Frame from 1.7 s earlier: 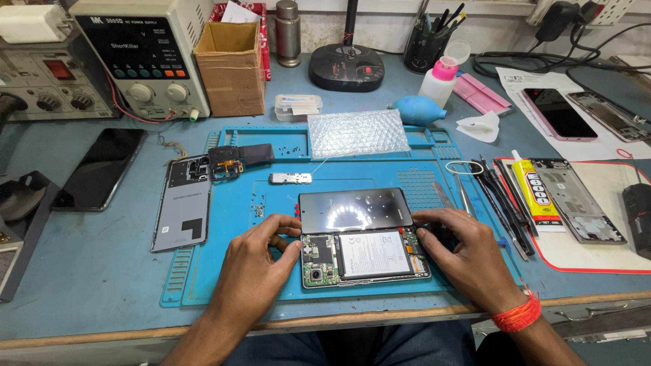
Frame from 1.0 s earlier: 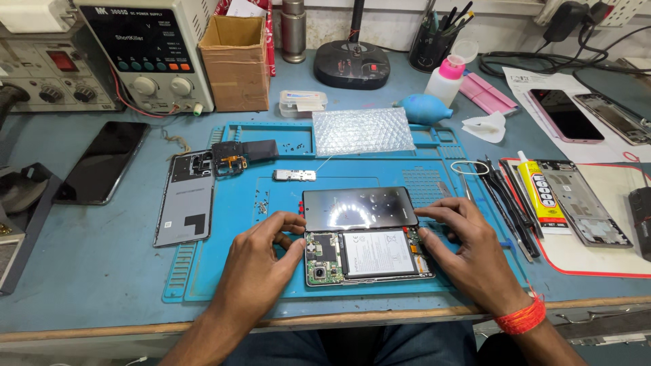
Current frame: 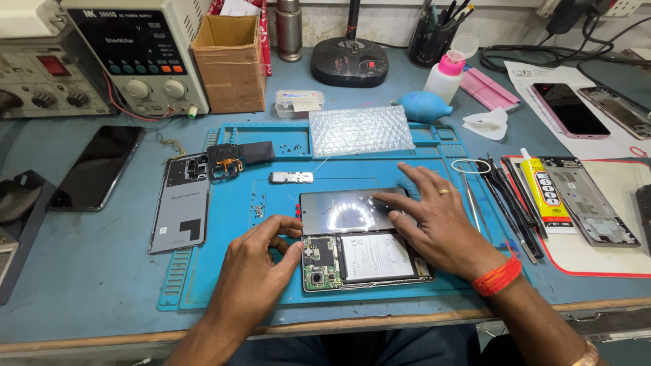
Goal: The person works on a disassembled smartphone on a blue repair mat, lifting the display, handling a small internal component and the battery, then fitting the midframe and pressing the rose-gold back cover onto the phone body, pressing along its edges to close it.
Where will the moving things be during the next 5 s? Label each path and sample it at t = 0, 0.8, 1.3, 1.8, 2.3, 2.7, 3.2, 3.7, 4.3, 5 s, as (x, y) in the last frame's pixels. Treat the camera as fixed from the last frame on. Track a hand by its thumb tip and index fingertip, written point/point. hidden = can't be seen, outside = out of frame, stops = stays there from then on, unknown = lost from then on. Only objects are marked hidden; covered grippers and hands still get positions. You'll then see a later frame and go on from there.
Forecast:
left hand: (301, 246)/(299, 228) (303, 244)/(302, 225) (304, 243)/(303, 225) (300, 243)/(298, 227) (300, 242)/(298, 226) (301, 234)/(298, 213) (322, 245)/(308, 196) (319, 242)/(307, 197) (315, 238)/(304, 196) (316, 237)/(305, 196)
right hand: (393, 219)/(376, 196) (387, 215)/(372, 191) (419, 218)/(407, 186) (425, 231)/(407, 214) (422, 233)/(404, 200) (413, 230)/(401, 192) (383, 249)/(363, 216) (382, 236)/(360, 211) (376, 225)/(354, 202) (391, 228)/(369, 203)

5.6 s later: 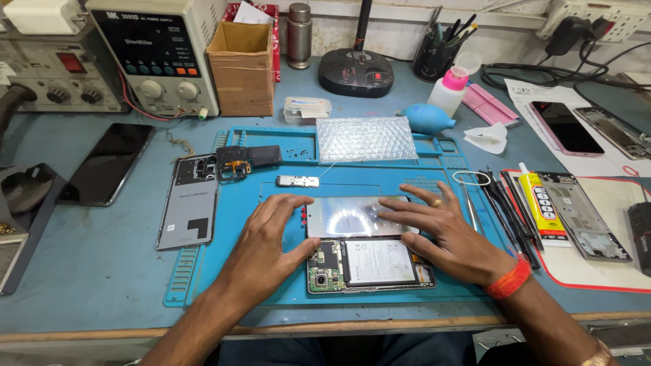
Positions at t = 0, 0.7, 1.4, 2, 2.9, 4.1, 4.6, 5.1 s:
left hand: (317, 245)/(309, 203) (318, 242)/(310, 202) (317, 243)/(311, 203) (336, 284)/(333, 266) (337, 294)/(335, 278) (339, 292)/(335, 279) (339, 290)/(337, 276) (331, 268)/(321, 254)
right hand: (402, 236)/(379, 214) (412, 233)/(392, 216) (400, 238)/(379, 211) (383, 294)/(362, 242) (374, 293)/(370, 265) (373, 295)/(370, 266) (373, 292)/(369, 268) (355, 246)/(342, 240)

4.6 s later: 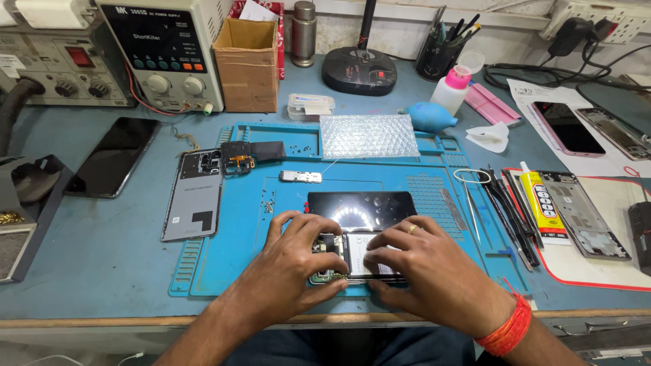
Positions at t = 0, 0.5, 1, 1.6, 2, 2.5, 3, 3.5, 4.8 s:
left hand: (341, 287)/(339, 273) (333, 265)/(323, 251) (329, 259)/(328, 246) stops
right hand: (374, 290)/(371, 266) (357, 244)/(345, 237) (361, 247)/(342, 240) (346, 238)/(340, 236) (405, 210)/(407, 204) (417, 237)/(413, 226) (420, 237)/(410, 229) (417, 240)/(411, 233) (415, 242)/(421, 237)

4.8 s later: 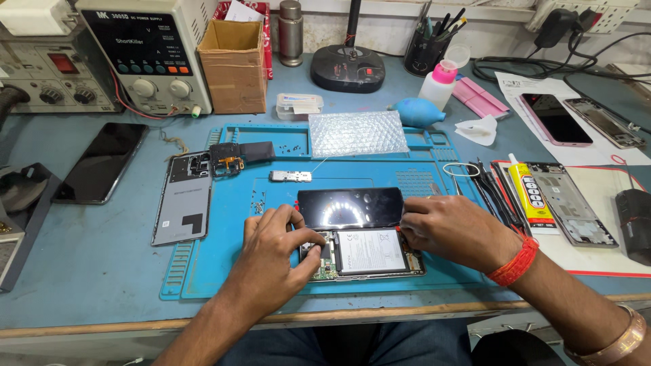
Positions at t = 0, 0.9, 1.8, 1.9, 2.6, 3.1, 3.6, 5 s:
phone display panel with copper-coloured back: (351, 207) (351, 207) (351, 209) (349, 209) (345, 206) (343, 195) (355, 177) (335, 208)
left hand: (317, 256)/(317, 247) (318, 256)/(317, 247) (302, 233)/(293, 204) (300, 232)/(291, 202) (299, 227)/(282, 185) (294, 219)/(275, 184) (277, 205)/(255, 171) (292, 213)/(288, 187)
right hand: (407, 237)/(413, 232) (420, 217)/(414, 207) (402, 211)/(404, 169) (403, 209)/(406, 174) (408, 200)/(407, 171) (394, 202)/(400, 167) (408, 197)/(408, 176) (391, 217)/(382, 197)

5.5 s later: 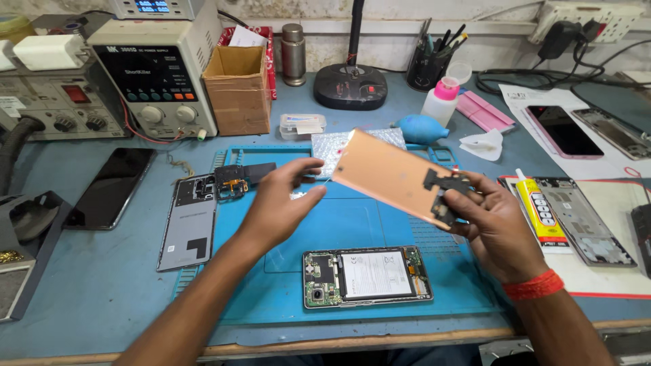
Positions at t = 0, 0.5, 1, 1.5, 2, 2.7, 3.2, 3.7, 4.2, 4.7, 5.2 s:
phone display panel with copper-coloured back: (399, 179) (426, 171) (428, 160) (418, 167) (419, 165) (363, 168) (364, 168) (362, 162) (365, 161) (362, 155) (362, 155)
bubble wrap pouch: (331, 153) (345, 155) (350, 154) (347, 158) (362, 177) (365, 192) (366, 190) (364, 181) (367, 179) stops
left hand: (322, 190)/(319, 163) (328, 188)/(327, 162) (334, 183)/(335, 163) (330, 189)/(344, 136) (334, 210)/(339, 146) (330, 202)/(340, 147) (334, 201)/(345, 147) (333, 194)/(350, 140) (332, 190)/(347, 139) (339, 191)/(342, 138) (325, 286)/(319, 205)
right hand: (453, 194)/(450, 176) (476, 190)/(472, 172) (481, 184)/(476, 166) (474, 188)/(468, 170) (474, 180)/(467, 166) (400, 159)/(397, 151) (402, 180)/(413, 152) (402, 173)/(408, 154) (398, 179)/(407, 157) (402, 189)/(408, 149) (387, 264)/(384, 209)

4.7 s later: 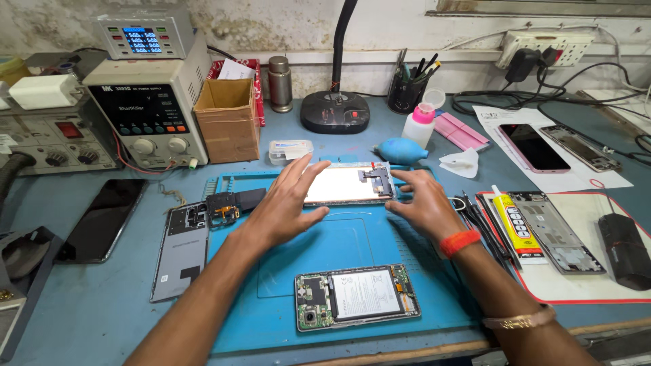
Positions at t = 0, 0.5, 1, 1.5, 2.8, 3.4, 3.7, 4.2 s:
open phone body with battery: (357, 297) (352, 284) (351, 280) (351, 267) (344, 230) (324, 255) (328, 259) (328, 259)
left hand: (326, 213)/(327, 162) (314, 308)/(306, 228) (310, 326)/(308, 234) (310, 310)/(307, 229) (322, 255)/(309, 219) (291, 224)/(347, 234) stops
right hand: (386, 208)/(391, 170) (375, 284)/(369, 229) (378, 307)/(365, 243) (373, 289)/(372, 236) (370, 249)/(367, 231) (349, 285)/(344, 250) (353, 282)/(347, 257) (366, 264)/(356, 251)

